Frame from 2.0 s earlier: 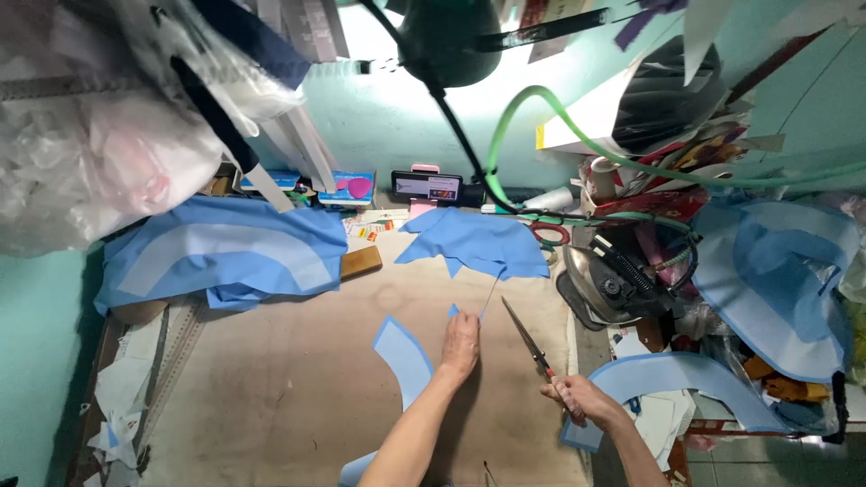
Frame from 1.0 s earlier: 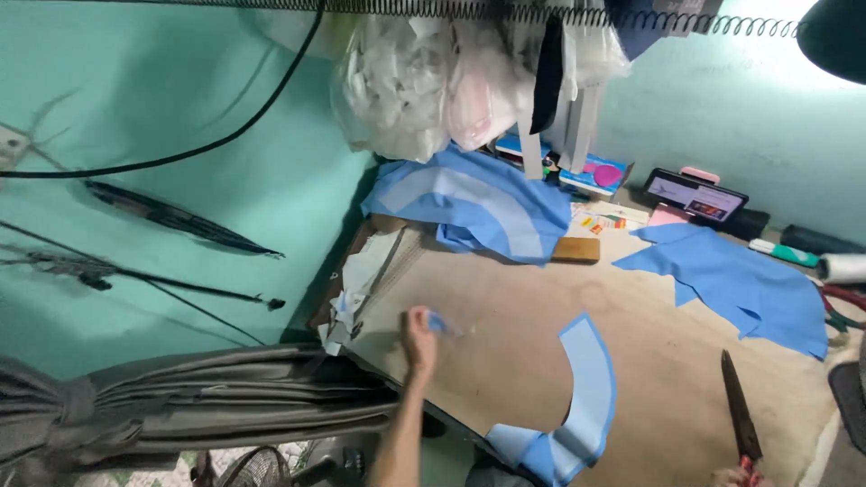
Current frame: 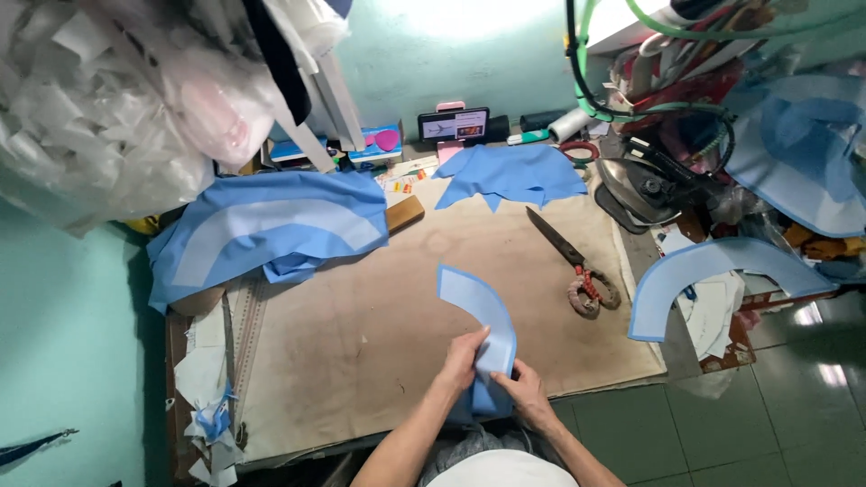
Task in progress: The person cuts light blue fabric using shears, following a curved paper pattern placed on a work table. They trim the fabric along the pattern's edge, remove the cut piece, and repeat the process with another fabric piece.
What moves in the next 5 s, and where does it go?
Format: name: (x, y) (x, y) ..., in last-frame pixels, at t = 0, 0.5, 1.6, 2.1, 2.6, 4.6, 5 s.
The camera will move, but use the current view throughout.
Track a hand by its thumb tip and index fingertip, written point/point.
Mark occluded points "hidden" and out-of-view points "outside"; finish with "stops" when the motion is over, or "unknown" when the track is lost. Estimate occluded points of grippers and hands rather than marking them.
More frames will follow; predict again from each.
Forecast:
curved blue fabric strip: (497, 331) (487, 314) (481, 335) (489, 329) (498, 343) (700, 256) (700, 256)
left hand: (487, 329)/(489, 337) (421, 293)/(401, 293) (416, 312)/(391, 296) (452, 327)/(430, 316) (423, 307)/(410, 304) (335, 241)/(329, 255) (332, 235)/(328, 246)
right hand: (494, 375)/(496, 366) (526, 348)/(531, 344) (538, 350)/(548, 354) (582, 297)/(593, 288) (515, 402)/(517, 391) unknown

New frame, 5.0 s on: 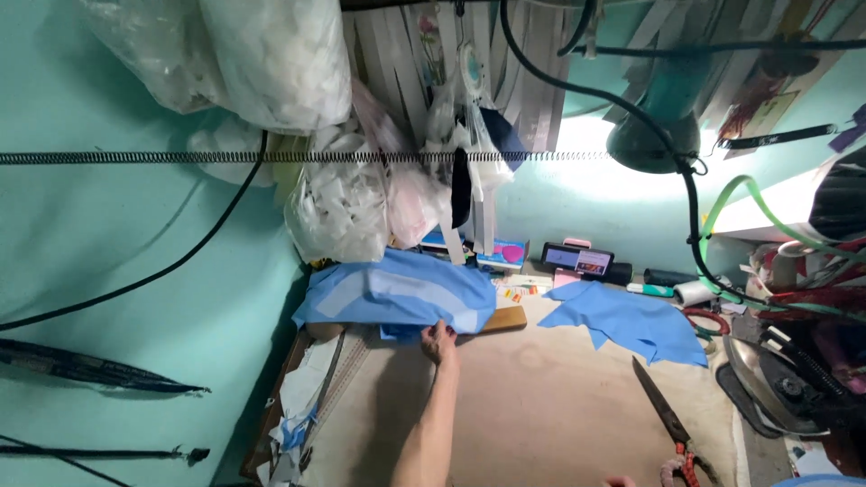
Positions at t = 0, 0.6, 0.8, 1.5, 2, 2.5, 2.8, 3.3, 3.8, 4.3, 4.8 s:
large tailor's shears: (675, 432) (675, 432) (675, 432) (675, 432) (675, 432) (675, 432) (675, 432) (675, 432) (673, 436) outside outside
large blue fabric with curved pattern: (395, 289) (464, 375) (486, 392) (536, 366) (518, 405) (511, 411) (517, 412) stops
left hand: (443, 315)/(435, 323) (501, 426)/(503, 412) (441, 375)/(439, 368) (348, 343)/(344, 340) (359, 416)/(354, 427) (348, 419)/(350, 429) (345, 429)/(332, 418) (542, 462)/(537, 434) outside outside/(574, 476) outside
right hand: (582, 456)/(581, 466) (556, 457)/(554, 458) (587, 478)/(587, 483) (681, 474)/(688, 475) outside outside outside outside (683, 482)/(689, 476) outside outside

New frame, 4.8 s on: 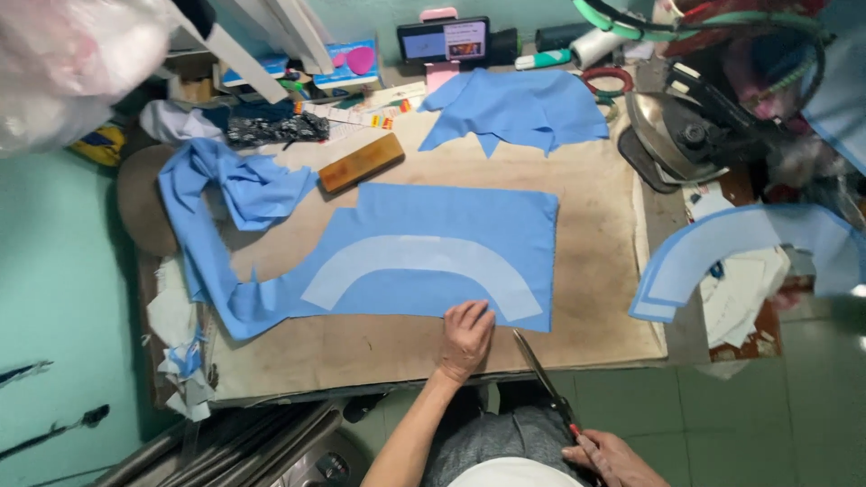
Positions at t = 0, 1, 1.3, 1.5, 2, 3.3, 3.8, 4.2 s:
large tailor's shears: (560, 403) (553, 365) (555, 365) (558, 358) (553, 366) (543, 355) (541, 359) (536, 342)
right hand: (574, 440)/(571, 439) (552, 437)/(558, 435) (554, 440)/(562, 434) (555, 434)/(559, 446) (552, 440)/(555, 439) (560, 420)/(553, 434) (566, 430)/(558, 445) (548, 418)/(549, 425)

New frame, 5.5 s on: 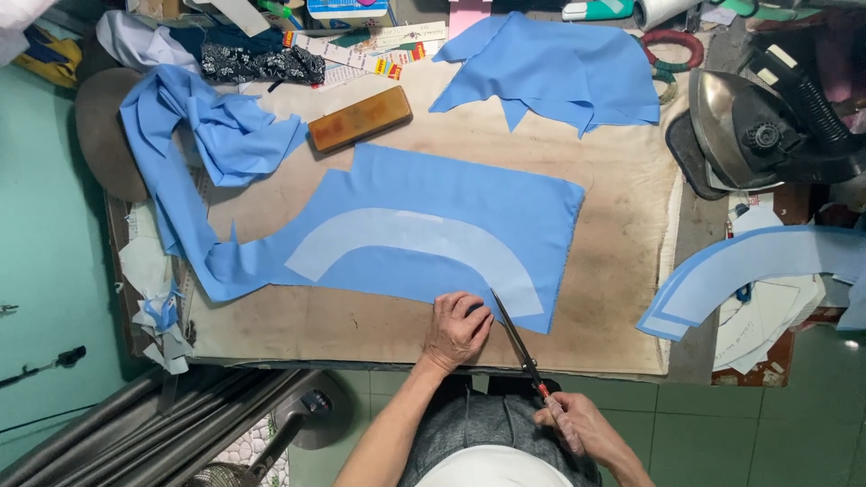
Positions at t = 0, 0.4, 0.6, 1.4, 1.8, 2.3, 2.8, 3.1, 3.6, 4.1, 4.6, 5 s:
large tailor's shears: (530, 368) (535, 360) (536, 355) (541, 344) (546, 334) (552, 323) (550, 315) (552, 307) (553, 299) (552, 303) (551, 294) (542, 286)
right hand: (549, 396)/(539, 412) (562, 384)/(541, 405) (554, 386)/(547, 397) (565, 367)/(555, 384) (574, 353)/(561, 376) (586, 339)/(573, 365) (582, 325)/(572, 354) (588, 324)/(575, 343) (594, 315)/(580, 335) (589, 320)/(579, 341) (590, 304)/(578, 329) (579, 299)/(572, 317)

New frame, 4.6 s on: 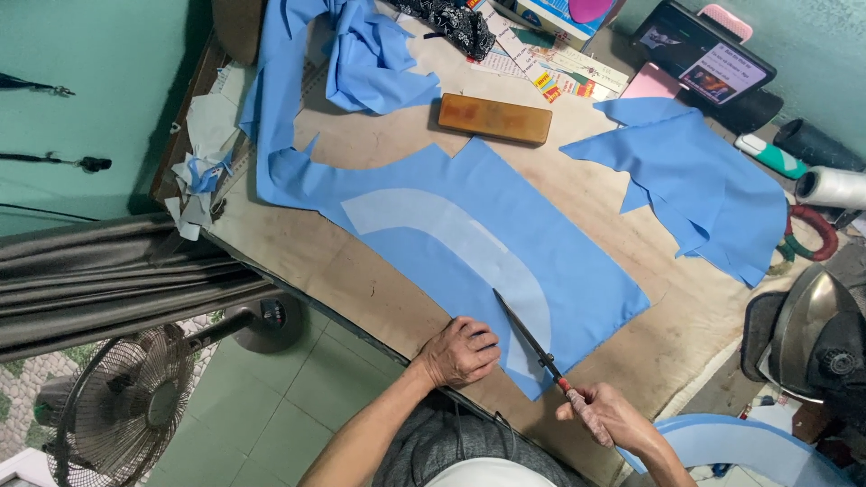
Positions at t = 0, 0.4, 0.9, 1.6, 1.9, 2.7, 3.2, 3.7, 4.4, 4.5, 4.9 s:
large tailor's shears: (549, 364) (548, 355) (548, 348) (551, 344) (549, 344) (541, 333) (540, 324) (538, 320) (534, 312) stops
left hand: (494, 358)/(494, 353) (493, 356)/(492, 352) (487, 338)/(483, 326) (466, 305)/(455, 296) stops
right hand: (577, 393)/(557, 410) (572, 385)/(561, 400) (582, 374)/(562, 393) (585, 363)/(566, 393) (574, 379)/(571, 381) (573, 359)/(567, 366) (574, 347)/(556, 365) (570, 345)/(558, 357) (566, 330)/(557, 354) (564, 330)/(550, 354) (564, 328)/(547, 351)

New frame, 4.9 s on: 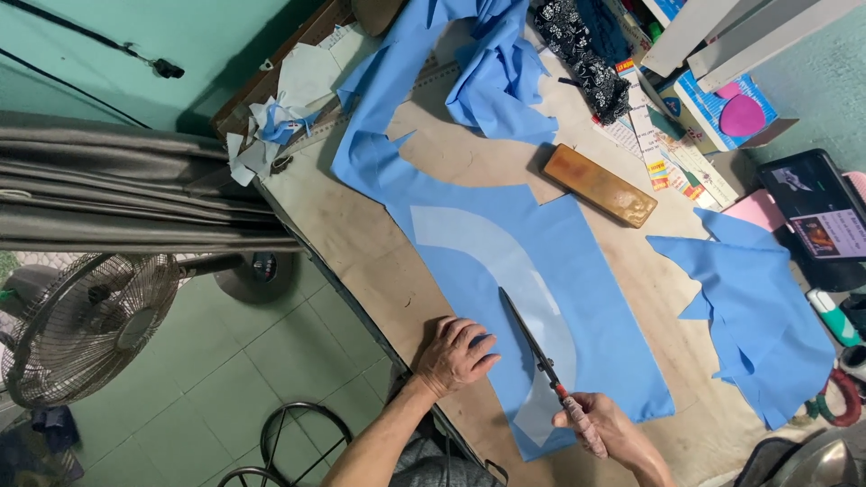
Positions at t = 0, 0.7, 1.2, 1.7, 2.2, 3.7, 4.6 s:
large tailor's shears: (547, 367) (546, 357) (544, 356) (548, 354) (544, 342) (551, 322) (551, 304)
left hand: (499, 352)/(492, 338) (497, 352)/(489, 339) (497, 352)/(488, 339) (495, 353)/(486, 339) (484, 342)/(480, 325) (461, 307)/(450, 287) (461, 307)/(450, 287)
right hand: (570, 396)/(552, 416) (574, 389)/(555, 409) (576, 385)/(562, 403) (583, 407)/(562, 383) (580, 388)/(556, 382) (569, 358)/(587, 364) (575, 334)/(607, 338)

